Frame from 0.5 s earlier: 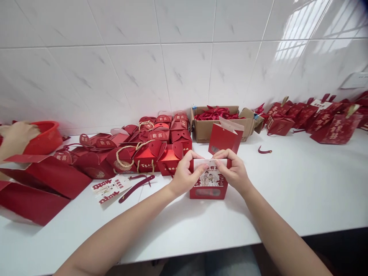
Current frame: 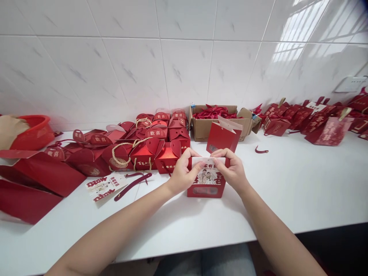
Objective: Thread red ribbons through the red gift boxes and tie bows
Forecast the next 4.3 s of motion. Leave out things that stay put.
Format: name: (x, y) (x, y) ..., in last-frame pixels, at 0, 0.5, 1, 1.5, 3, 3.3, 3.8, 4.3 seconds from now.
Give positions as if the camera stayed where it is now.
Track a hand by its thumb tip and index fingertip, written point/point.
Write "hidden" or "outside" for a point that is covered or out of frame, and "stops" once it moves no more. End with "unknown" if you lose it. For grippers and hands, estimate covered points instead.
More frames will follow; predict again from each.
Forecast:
dark red ribbon strap: (132, 184) (132, 184) (132, 184) (132, 188) (148, 191) (157, 187) (160, 190) (155, 185)
left hand: (206, 161)/(199, 160) (206, 164)/(201, 161) (109, 217)/(110, 213) (119, 200)/(123, 197) (141, 206)/(138, 211) (143, 211)/(142, 216) (145, 200)/(142, 204) (140, 195)/(136, 199)
right hand: (215, 159)/(216, 160) (212, 165)/(214, 165) (211, 167)/(214, 170) stops

